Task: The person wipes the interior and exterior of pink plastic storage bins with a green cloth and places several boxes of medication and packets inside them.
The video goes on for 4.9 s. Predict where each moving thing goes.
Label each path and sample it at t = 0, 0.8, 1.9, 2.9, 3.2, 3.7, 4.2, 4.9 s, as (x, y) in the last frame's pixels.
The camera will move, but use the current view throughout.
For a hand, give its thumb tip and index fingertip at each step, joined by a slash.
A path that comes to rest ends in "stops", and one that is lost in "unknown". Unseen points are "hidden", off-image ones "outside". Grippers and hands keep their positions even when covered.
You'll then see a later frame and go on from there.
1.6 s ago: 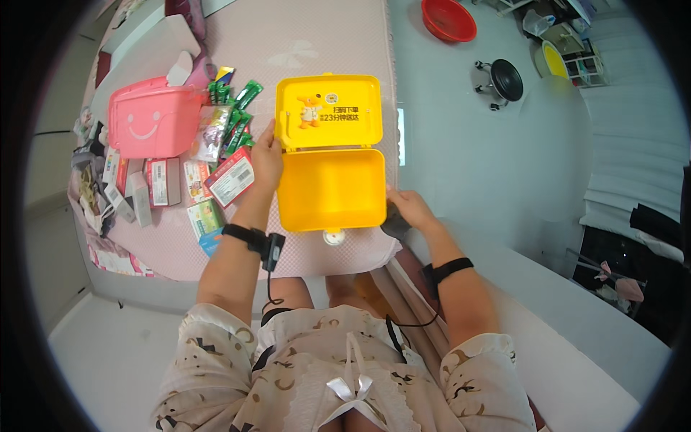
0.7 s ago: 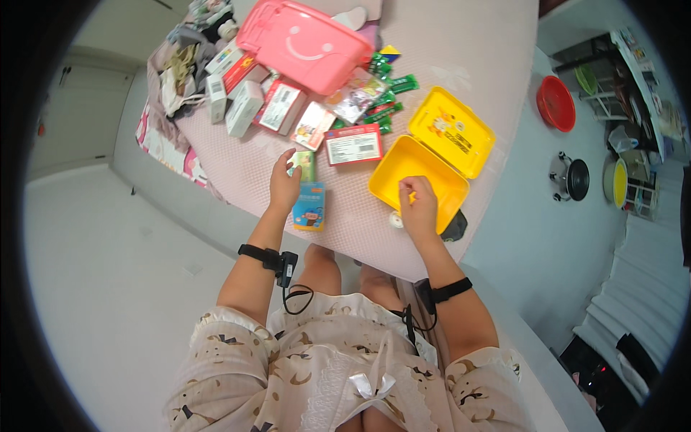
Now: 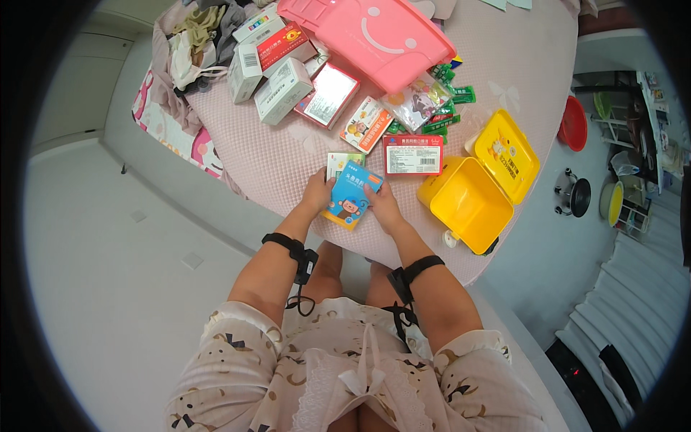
blue medicine box with monkey picture: (352, 194) (333, 166) (446, 189) hidden hidden hidden hidden hidden
green and white medicine box: (343, 164) (312, 137) (417, 153) (441, 185) (449, 188) (456, 189) stops
orange and white medicine box: (367, 124) (367, 124) (367, 124) (367, 124) (367, 124) (367, 124) (365, 129) (352, 144)
white and blue medicine box: (283, 92) (283, 92) (283, 92) (283, 92) (283, 92) (283, 92) (283, 92) (273, 102)
left hand: (332, 179)/(329, 169) (329, 160)/(309, 141) (415, 149)/(406, 138) (440, 181)/(434, 175) (428, 177)/(426, 163) (324, 142)/(321, 130) (327, 150)/(325, 140) (267, 119)/(261, 121)
right hand: (363, 185)/(364, 183) (380, 160)/(396, 164) (447, 192)/(462, 193) (446, 189)/(445, 188) (461, 188)/(463, 186) (386, 150)/(391, 143) (367, 151)/(377, 113) (354, 175)/(362, 131)

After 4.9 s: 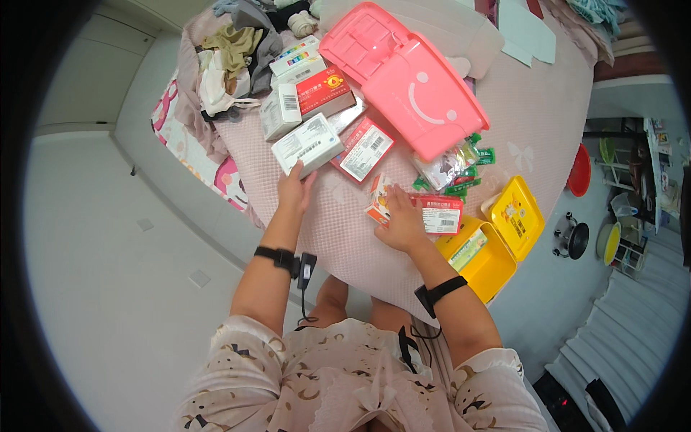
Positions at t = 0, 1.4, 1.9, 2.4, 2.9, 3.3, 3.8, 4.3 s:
orange and white medicine box: (381, 200) (341, 117) (338, 111) (428, 177) (468, 244) (471, 249) (476, 256) (476, 256)
white and blue medicine box: (307, 146) (324, 199) stops
white medicine box with rainbow stripe: (295, 54) (295, 54) (290, 50) (354, 85) (472, 202) (496, 242) (517, 279) (483, 269)
white medicine box with rainbow stripe: (301, 70) (301, 70) (303, 73) (364, 140) (455, 239) (469, 270) (484, 231) (474, 236)
left hand: (299, 162)/(290, 160) (276, 80)/(282, 88) (280, 69)/(289, 72) (321, 107)/(320, 100) (429, 201)/(417, 185) (458, 239)/(447, 211) (462, 222)/(458, 200) (453, 225)/(448, 205)
right hand: (380, 228)/(391, 187) (338, 155)/(355, 106) (333, 147)/(348, 100) (413, 217)/(439, 181) (457, 265)/(465, 244) (489, 253)/(485, 244) (514, 282)/(528, 277) (483, 265)/(494, 253)

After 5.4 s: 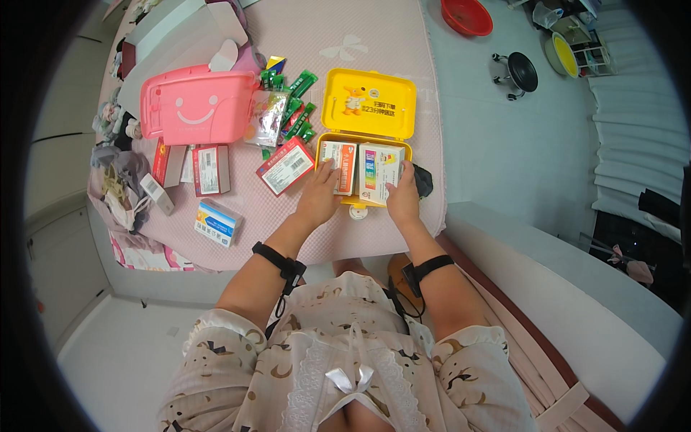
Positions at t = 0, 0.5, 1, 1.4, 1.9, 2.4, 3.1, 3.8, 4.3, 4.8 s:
pink plastic bin with smiley face: (203, 108) (203, 108) (203, 108) (203, 108) (203, 108) (203, 108) (207, 119) (247, 124) (281, 146) (300, 143)
green and dark gray cloth: (423, 181) (423, 181) (423, 181) (423, 181) (423, 181) (423, 181) (423, 181) (423, 181) (414, 175) (386, 148)
flat red medicine box with white label: (286, 166) (286, 166) (286, 166) (289, 168) (261, 189) (264, 188) (254, 192) stops
white medicine box with green figure: (188, 166) (188, 166) (188, 166) (188, 166) (196, 162) (198, 168) (213, 181) (191, 187) stops
left hand: (337, 198)/(338, 170) (336, 200)/(341, 174) (255, 195)/(252, 179) (227, 221)/(212, 208) (201, 174)/(203, 177) (197, 183)/(204, 181) (211, 195)/(184, 193) (237, 182)/(231, 171) (252, 175)/(251, 161) (260, 163)/(264, 150)
right hand: (390, 185)/(405, 162) (392, 184)/(394, 171) (312, 169)/(304, 154) (295, 178)/(279, 156) (271, 206)/(254, 174) (274, 206)/(257, 173) (239, 135)/(240, 118) (358, 149)/(356, 132) (403, 191)/(403, 179) (391, 172)/(406, 137)

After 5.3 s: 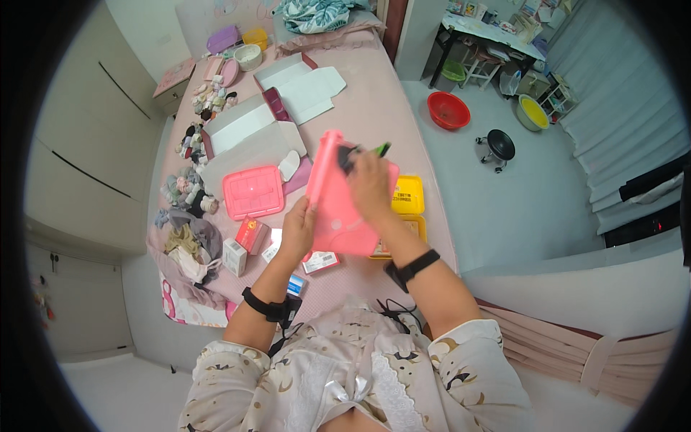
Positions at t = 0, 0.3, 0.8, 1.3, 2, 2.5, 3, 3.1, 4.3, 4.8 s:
pink plastic bin with smiley face: (348, 197) (330, 181) (320, 178) (327, 185) (322, 185) (307, 175) (302, 170) (313, 165) (325, 190) (327, 174)
green and dark gray cloth: (356, 157) (333, 172) (308, 192) (319, 162) (342, 158) (333, 185) (328, 184) (323, 204) (322, 214) (335, 183)
left hand: (315, 204)/(319, 199) (289, 192)/(295, 185) (281, 189)/(290, 181) (284, 200)/(294, 193) (284, 196)/(295, 190) (272, 187)/(284, 185) (270, 182)/(283, 180) (275, 182)/(289, 179) (288, 176)/(301, 183) (301, 185)/(301, 177)
right hand: (351, 177)/(350, 165) (335, 190)/(337, 184) (309, 207)/(312, 195) (307, 179)/(311, 148) (334, 172)/(343, 146) (330, 199)/(341, 171) (328, 199)/(338, 170) (303, 214)/(306, 182) (312, 230)/(302, 213) (314, 173)/(325, 143)

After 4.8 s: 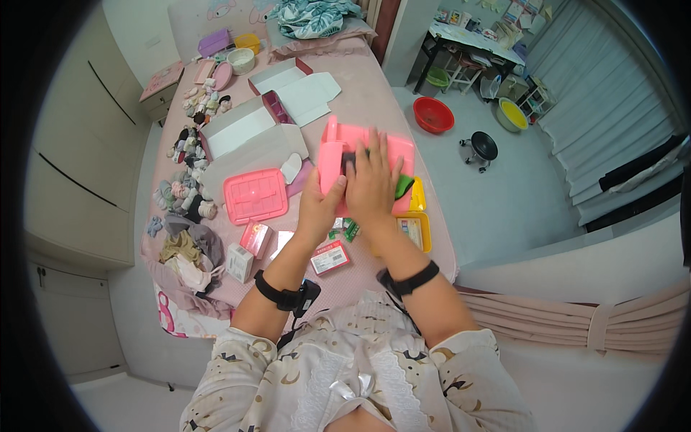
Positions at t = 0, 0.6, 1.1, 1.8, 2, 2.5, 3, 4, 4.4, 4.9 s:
pink plastic bin with smiley face: (365, 167) (356, 177) (339, 170) (346, 164) (357, 176) (354, 161) (350, 168) (357, 153) (360, 153) (360, 158)
green and dark gray cloth: (376, 175) (380, 144) (379, 143) (360, 177) (391, 142) (363, 164) (402, 155) (381, 133) (366, 188) (437, 162)
left hand: (340, 178)/(336, 170) (332, 184)/(328, 176) (319, 176)/(317, 174) (322, 175)/(322, 168) (338, 186)/(334, 181) (329, 172)/(330, 168) (330, 195)/(331, 164) (335, 175)/(338, 163) (315, 168)/(329, 166) (315, 179)/(327, 171)
right hand: (350, 167)/(361, 138) (363, 149)/(374, 123) (362, 160)/(371, 135) (338, 180)/(340, 152) (373, 149)/(378, 125) (343, 168)/(350, 141) (401, 143)/(402, 139) (385, 135)/(394, 118) (338, 199)/(332, 180) (435, 160)/(440, 144)

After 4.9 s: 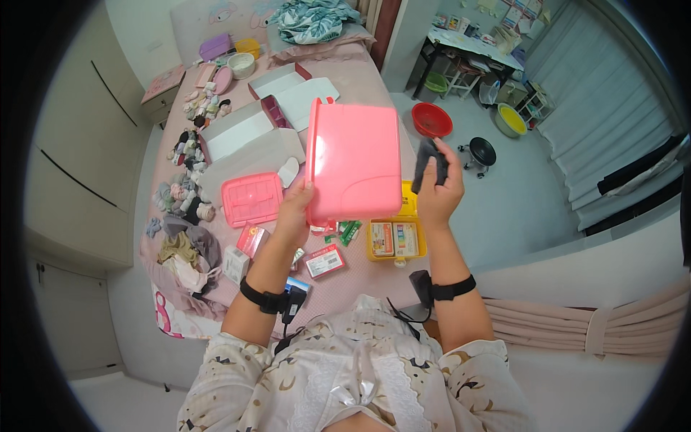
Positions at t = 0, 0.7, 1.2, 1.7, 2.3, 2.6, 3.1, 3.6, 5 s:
pink plastic bin with smiley face: (353, 161) (381, 190) (365, 186) (364, 195) (349, 176) (357, 180) (341, 165) (352, 162) (344, 172)
green and dark gray cloth: (429, 164) (399, 146) (413, 145) (390, 148) (391, 124) (364, 167) (393, 175) (365, 201) (360, 177)
left hand: (308, 181)/(321, 174) (344, 211)/(349, 204) (337, 220)/(333, 221) (332, 222)/(332, 219) (304, 198)/(313, 193) (313, 195)/(323, 197) (295, 182)/(307, 182) (307, 188)/(319, 189) (324, 205)/(333, 193)
right hand: (426, 162)/(431, 146) (370, 147)/(387, 119) (403, 143)/(416, 126) (395, 147)/(399, 145) (395, 143)/(401, 113) (344, 178)/(343, 152) (392, 187)/(394, 168) (340, 214)/(336, 184) (345, 170)/(355, 143)

